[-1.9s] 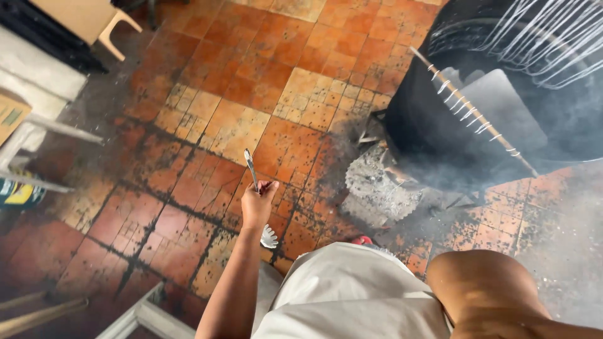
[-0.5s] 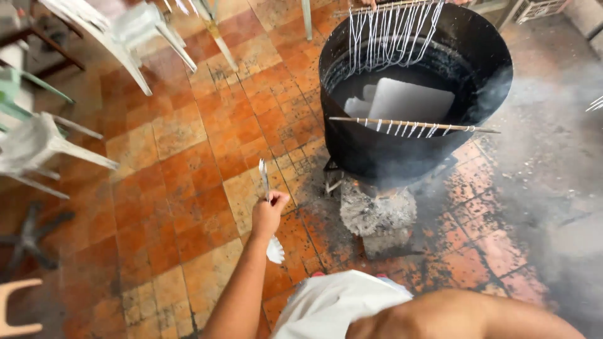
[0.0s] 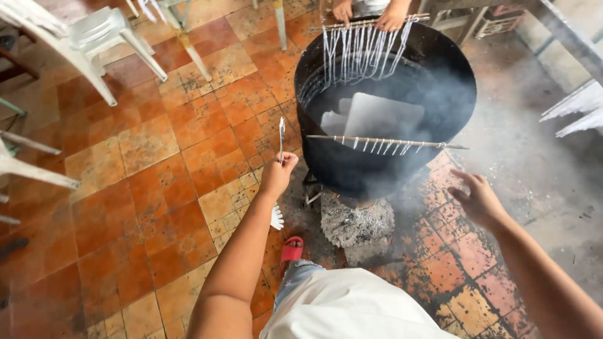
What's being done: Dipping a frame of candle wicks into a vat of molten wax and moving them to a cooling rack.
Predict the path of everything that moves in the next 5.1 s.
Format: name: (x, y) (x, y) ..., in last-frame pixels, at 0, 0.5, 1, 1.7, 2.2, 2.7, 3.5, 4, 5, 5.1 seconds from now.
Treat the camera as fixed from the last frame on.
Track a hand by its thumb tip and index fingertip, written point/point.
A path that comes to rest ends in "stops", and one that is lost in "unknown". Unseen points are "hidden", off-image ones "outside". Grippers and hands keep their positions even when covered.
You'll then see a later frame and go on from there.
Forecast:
wax-coated metal pasta spoon: (280, 171) (300, 131) (305, 121) (275, 10) outside (302, 56) (309, 95) (295, 165) (276, 162) (283, 173)
wooden rod with white candle wicks: (388, 142) (388, 139) (388, 130) (404, 28) outside outside outside (340, 22) (326, 102) (327, 109)
left hand: (294, 157)/(294, 161) (317, 134)/(311, 127) (320, 121)/(320, 121) (298, 8)/(301, 17) outside (370, 26)/(377, 19) (356, 91)/(341, 108) (325, 165)/(321, 170) (294, 166)/(310, 154) (304, 176)/(319, 165)
right hand: (448, 188)/(451, 170) (467, 135)/(477, 145) (469, 129)/(470, 131) (538, 44)/(535, 51) outside outside outside outside/(522, 16) (432, 193)/(426, 172) (432, 199)/(428, 177)

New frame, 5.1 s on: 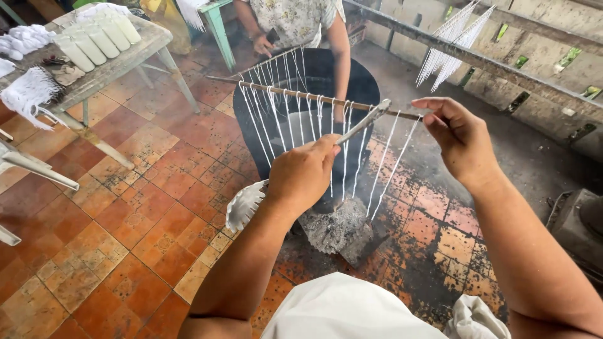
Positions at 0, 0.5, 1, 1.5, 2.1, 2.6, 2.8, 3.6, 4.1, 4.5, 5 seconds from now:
wax-coated metal pasta spoon: (313, 158) (313, 154) (307, 158) (296, 165) (290, 165) (299, 181) (303, 202) (246, 221) (306, 178) (280, 177) (269, 173)
wooden rod with white candle wicks: (322, 99) (321, 97) (318, 101) (314, 101) (313, 96) (312, 89) (310, 77) (320, 97) (320, 116) (316, 115) (324, 112)
left hand: (334, 149)/(336, 140) (336, 144)/(336, 133) (324, 149)/(327, 136) (314, 152)/(315, 141) (307, 149)/(307, 136) (321, 167)/(324, 165) (323, 188)/(323, 190) (272, 200)/(274, 201) (325, 164)/(328, 150) (299, 160)/(298, 148) (287, 154)/(285, 142)
right hand: (426, 118)/(415, 107) (433, 117)/(422, 104) (426, 118)/(417, 105) (428, 119)/(420, 105) (431, 115)/(422, 103) (435, 109)/(425, 94) (437, 99)/(428, 84) (430, 118)/(420, 105) (424, 136)/(415, 119) (423, 135)/(415, 119) (431, 131)/(422, 114)

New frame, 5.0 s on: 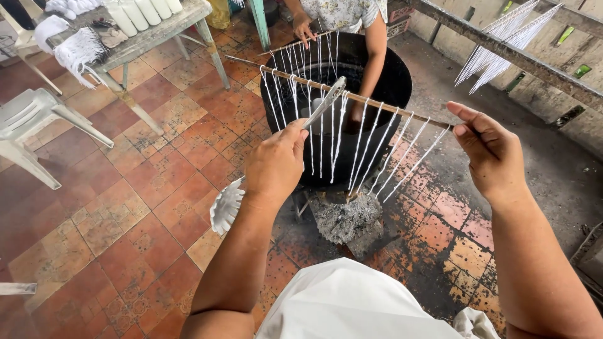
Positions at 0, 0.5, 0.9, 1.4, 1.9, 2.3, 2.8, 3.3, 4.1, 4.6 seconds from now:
wax-coated metal pasta spoon: (283, 149) (292, 153) (289, 159) (305, 163) (302, 202) (287, 209) (304, 178) (289, 220) (309, 215) (284, 183)
wooden rod with white candle wicks: (347, 95) (346, 97) (353, 87) (358, 86) (370, 70) (374, 71) (375, 77) (373, 74) (372, 75) (363, 81)
left hand: (303, 132)/(303, 120) (313, 137)/(316, 124) (308, 143)/(310, 132) (325, 150)/(328, 149) (323, 192)/(321, 196) (309, 198)/(307, 206) (324, 165)/(327, 161) (310, 210)/(308, 217) (329, 205)/(327, 210) (302, 171)/(301, 160)
right hand: (456, 128)/(451, 108) (456, 129)/(451, 110) (468, 125)/(463, 104) (481, 123)/(475, 102) (503, 110)/(500, 86) (505, 113)/(504, 89) (505, 120)/(502, 98) (496, 114)/(493, 91) (488, 112)/(485, 89) (487, 117)/(483, 96)

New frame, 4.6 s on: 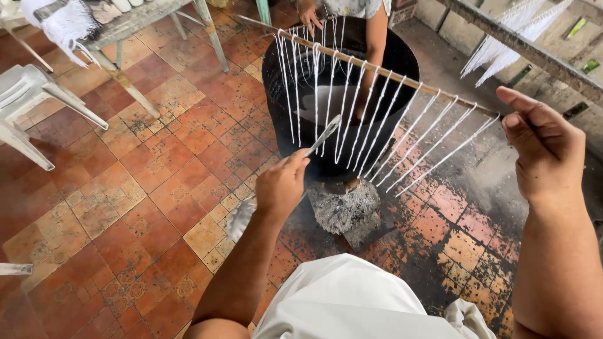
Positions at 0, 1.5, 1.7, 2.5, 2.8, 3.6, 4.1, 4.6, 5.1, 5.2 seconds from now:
wax-coated metal pasta spoon: (287, 174) (272, 142) (266, 144) (285, 140) (289, 141) (294, 137) (292, 141) (293, 140) (307, 170) (312, 176)
wooden rod with white candle wicks: (377, 70) (383, 101) (385, 102) (389, 90) (398, 92) (391, 81) (395, 93) (394, 95) (390, 143) (389, 153)
left hand: (306, 162)/(306, 150) (289, 126)/(288, 116) (284, 125)/(282, 115) (303, 124)/(302, 114) (309, 122)/(309, 116) (308, 125)/(312, 109) (308, 124)/(316, 113) (312, 121)/(316, 108) (323, 156)/(325, 149) (327, 165)/(329, 157)
right hand: (507, 113)/(505, 91) (500, 142)/(494, 126) (504, 143)/(497, 124) (513, 137)/(507, 115) (523, 135)/(516, 113) (523, 130)/(508, 122) (520, 133)/(505, 125) (511, 138)/(497, 130) (480, 188)/(471, 179) (470, 196)/(462, 187)

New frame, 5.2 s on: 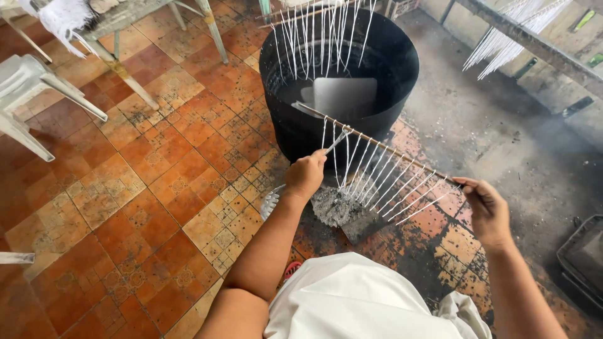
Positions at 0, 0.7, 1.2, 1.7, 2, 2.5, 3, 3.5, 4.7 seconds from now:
wax-coated metal pasta spoon: (307, 169) (328, 172) (327, 170) (325, 192) (321, 190) (293, 201) (300, 138) (304, 139) (483, 110)
wooden rod with white candle wicks: (384, 147) (391, 159) (391, 159) (389, 157) (393, 143) (422, 97) (416, 102) (412, 108) outside
left hand: (322, 158)/(324, 151) (344, 165)/(345, 162) (346, 163)/(348, 161) (339, 182)/(342, 183) (328, 185)/(335, 185) (303, 199)/(305, 203) (317, 121)/(319, 112) (321, 125)/(324, 116) (504, 106)/(503, 110)
right hand: (465, 190)/(457, 181) (454, 196)/(446, 191) (450, 198)/(443, 192) (450, 195)/(443, 189) (471, 188)/(463, 182) (528, 139)/(519, 138) (520, 137)/(512, 131) (514, 143)/(505, 138) outside

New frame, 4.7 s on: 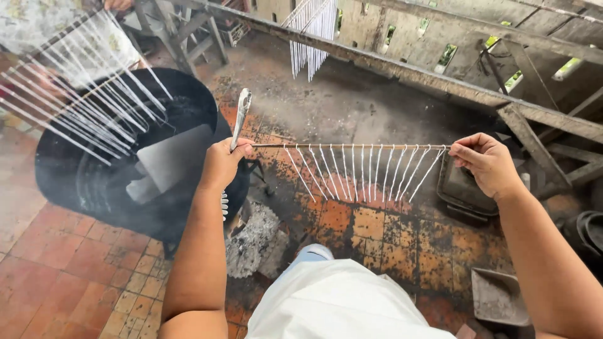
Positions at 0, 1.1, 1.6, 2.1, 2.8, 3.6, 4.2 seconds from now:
wax-coated metal pasta spoon: (231, 155) outside (311, 13) (296, 33) (292, 31) (300, 34) (333, 175)
wooden rod with white candle wicks: (351, 146) outside (354, 58) (320, 76) (316, 71) (319, 56) (319, 56)
left hand: (247, 144)/(251, 146) outside (319, 12)/(317, 13) (305, 31)/(302, 32) (301, 30)/(299, 31) (307, 19)/(303, 31) (334, 154)/(336, 158)

